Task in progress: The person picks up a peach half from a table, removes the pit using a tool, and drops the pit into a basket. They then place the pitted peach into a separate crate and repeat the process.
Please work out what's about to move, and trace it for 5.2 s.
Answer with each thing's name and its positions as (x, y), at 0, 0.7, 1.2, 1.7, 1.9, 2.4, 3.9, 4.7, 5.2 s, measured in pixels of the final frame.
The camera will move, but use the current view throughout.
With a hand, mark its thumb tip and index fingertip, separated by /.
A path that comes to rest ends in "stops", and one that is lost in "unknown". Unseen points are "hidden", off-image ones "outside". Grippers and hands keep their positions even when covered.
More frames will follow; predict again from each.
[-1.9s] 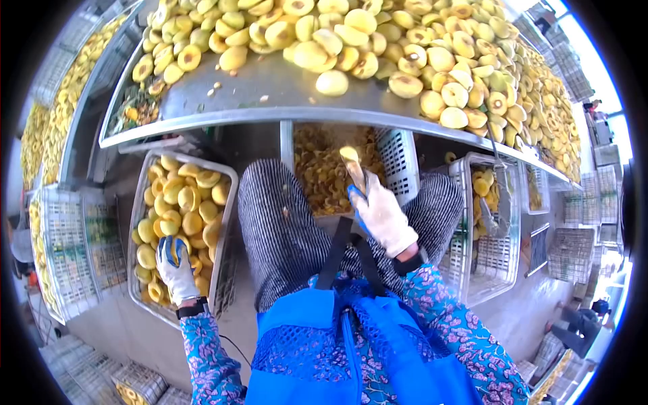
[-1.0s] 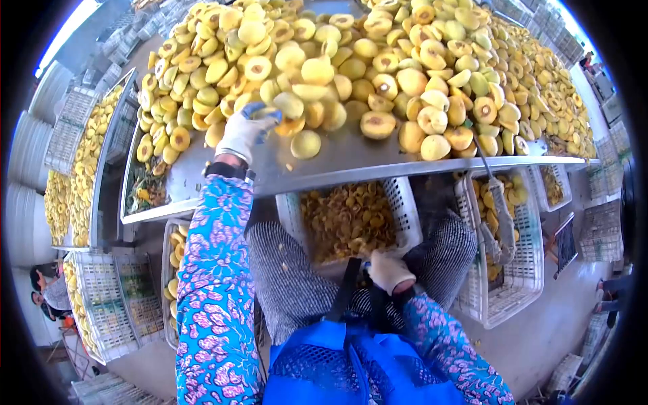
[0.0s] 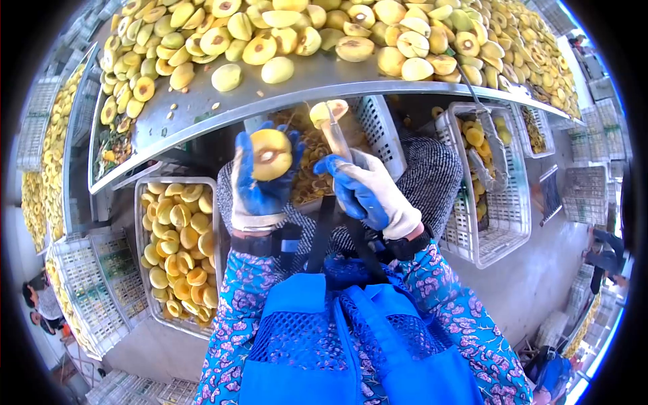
metal pitting tool: (335, 137) (342, 144) (343, 159) (334, 154) (334, 149) (333, 130) (294, 175) (294, 190) (290, 180)
yellow peach half: (269, 154) (280, 130) (314, 140) (295, 149) (282, 163) (284, 154) (278, 163) (287, 166) (283, 159)
left hand: (237, 138)/(266, 127) (289, 125)/(272, 113) (322, 145)/(314, 126) (309, 144)/(304, 139) (267, 148)/(279, 148) (270, 142)/(278, 127) (285, 154)/(280, 140) (273, 145)/(283, 147) (264, 138)/(279, 137)
right hand: (333, 162)/(325, 171) (346, 160)/(330, 179) (338, 178)/(340, 193) (325, 176)/(324, 182) (327, 181)/(332, 183) (314, 156)/(317, 143) (301, 204)/(313, 192) (294, 208)/(303, 202) (305, 193)/(293, 213)

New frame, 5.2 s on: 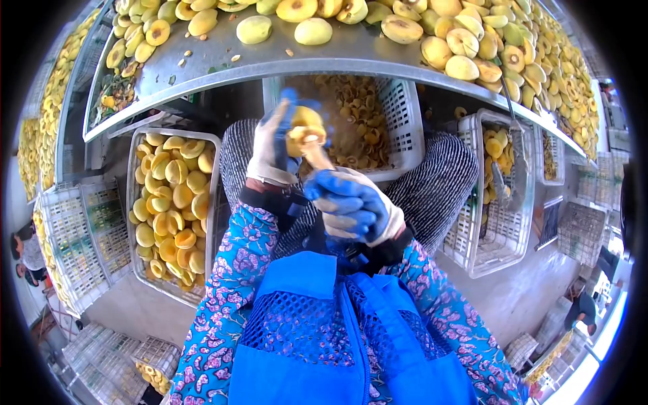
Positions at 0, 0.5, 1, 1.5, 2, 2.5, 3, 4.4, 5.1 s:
metal pitting tool: (316, 156) (328, 150) (347, 137) (326, 103) (293, 135) (301, 145) (302, 165) (290, 163) (281, 152)
yellow peach half: (305, 129) (133, 201) hidden hidden hidden hidden hidden hidden hidden
pale yellow peach half: (254, 29) (254, 29) (263, 24) (240, 94) (276, 119) (292, 123) (293, 146) (286, 140) (266, 130)
left hand: (289, 101)/(304, 103) (140, 189)/(129, 186) (277, 34)/(257, 18) (194, 71)/(242, 55) (265, 100)/(279, 88) (270, 103)/(286, 98) (289, 116)/(297, 121) (271, 118)/(280, 120) (249, 108)/(264, 112)
right hand: (331, 174)/(313, 194) (330, 169)/(341, 164) (344, 151)/(349, 152) (322, 132)/(339, 134) (298, 175)/(317, 162) (300, 178)/(316, 171) (301, 193)/(311, 191) (290, 180)/(301, 176) (287, 180)/(298, 173)

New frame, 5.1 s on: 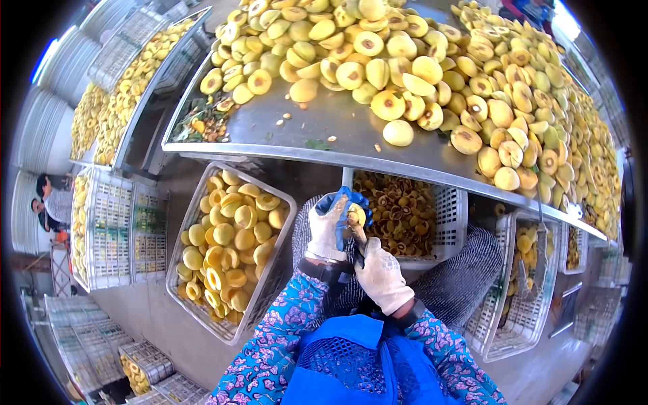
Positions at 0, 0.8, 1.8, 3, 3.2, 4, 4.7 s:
metal pitting tool: (358, 233) (389, 191) (430, 197) (379, 232) (377, 236) (401, 238) (396, 227)
pale yellow peach half: (355, 215) (171, 34) hidden hidden hidden hidden hidden
yellow peach half: (259, 81) (259, 81) (280, 128) (386, 220) (384, 222) (324, 217) hidden
left hand: (347, 194)/(357, 199) (223, 108)/(217, 104) (270, 109)/(275, 102) (359, 187)/(388, 195) (364, 189)/(384, 200) (302, 187)/(320, 186) (322, 88)/(300, 85)
right hand: (359, 257)/(369, 253) (374, 211)/(378, 208) (416, 210)/(416, 210) (378, 260)/(392, 251) (377, 264)/(391, 256) (395, 249)/(393, 253) (392, 239)/(392, 244)

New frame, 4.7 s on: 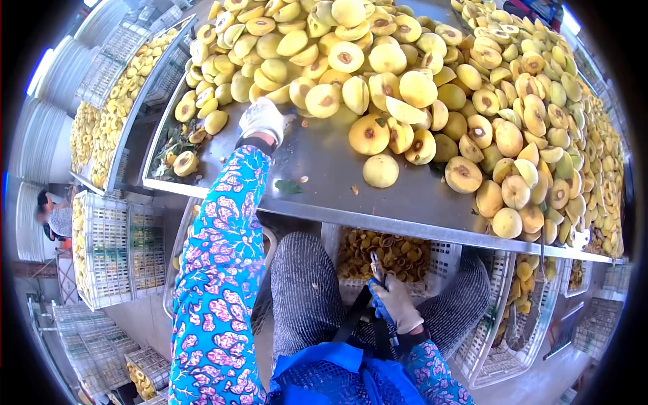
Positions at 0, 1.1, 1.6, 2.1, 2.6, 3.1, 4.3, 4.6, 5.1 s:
metal pitting tool: (378, 269) (351, 294) (355, 301) (353, 299) (351, 297) (345, 302) (330, 300) (331, 301) (338, 293)
orange-yellow peach half: hidden (339, 289) (344, 283) (346, 283) (347, 287) (346, 284) (332, 278) stops
left hand: (293, 116)/(270, 113) (307, 281)/(345, 266) (317, 263)/(349, 262) (321, 266)/(347, 264) (326, 274)/(349, 271) (330, 263)/(346, 264) (320, 254)/(333, 264) (319, 254)/(334, 259) (321, 259)/(332, 258)
right hand: (371, 284)/(373, 286) (345, 322)/(360, 314) (349, 325)/(361, 317) (350, 324)/(363, 316) (347, 320)/(358, 315) (337, 322)/(347, 317) (325, 322)/(327, 321) (326, 321)/(329, 323) (337, 312)/(346, 306)

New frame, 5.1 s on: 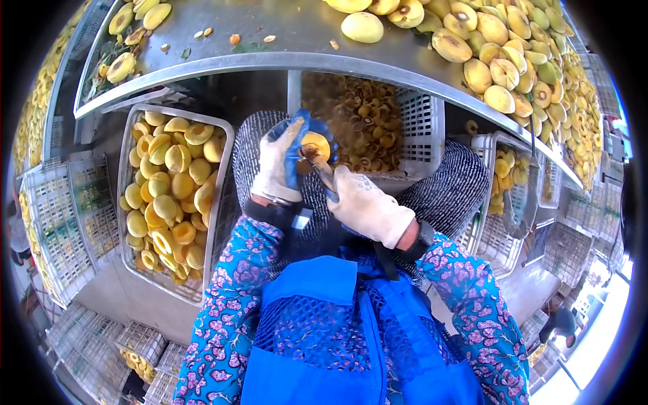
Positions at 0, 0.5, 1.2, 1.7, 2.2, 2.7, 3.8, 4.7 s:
metal pitting tool: (324, 171) (301, 170) (350, 169) (370, 143) (422, 118) (367, 142) (341, 194) (378, 160)
orange-yellow peach half: (314, 148) (311, 142) (128, 237) hidden hidden hidden hidden hidden
yellow peach half: outside outside outside outside (259, 40) (318, 128) (320, 156) (241, 151)
left hand: (302, 121)/(314, 123) (284, 112)/(309, 120) (116, 229)/(114, 226) outside (258, 35)/(268, 13) (285, 107)/(325, 94) (321, 111)/(335, 127) (205, 134)/(224, 124)
right hand: (327, 195)/(335, 187) (313, 191)/(301, 209) (346, 189)/(358, 182) (364, 161)/(365, 163) (401, 142)/(397, 138) (344, 162)/(340, 165) (340, 223)/(342, 226) (373, 176)/(370, 179)

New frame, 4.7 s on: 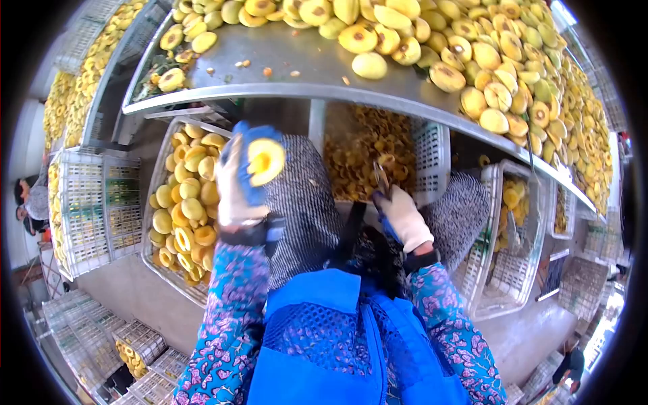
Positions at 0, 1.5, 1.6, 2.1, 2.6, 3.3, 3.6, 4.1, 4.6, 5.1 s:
metal pitting tool: (382, 180) (386, 168) (392, 164) (392, 147) (359, 166) (355, 199) (348, 198) (334, 200) (337, 194) (356, 174)
yellow peach half: hidden (314, 22) (310, 26) (328, 120) (347, 145) (353, 176) (347, 178) (336, 181) (343, 178) (359, 159)
left hand: (239, 138)/(254, 134) (317, 25)/(308, 8) (311, 28)/(305, 16) (296, 95)/(324, 93) (346, 124)/(351, 116) (362, 148)/(365, 159) (350, 154)/(357, 161) (335, 154)/(343, 162) (346, 148)/(348, 154) (353, 131)/(353, 134)
right hand: (376, 193)/(375, 198) (380, 183)/(381, 185) (384, 180)/(385, 179) (381, 173)/(389, 161) (354, 197)/(371, 184) (349, 217)/(347, 224) (349, 217)/(342, 225) (337, 219)/(326, 228) (352, 206)/(339, 220) (362, 191)/(349, 201)

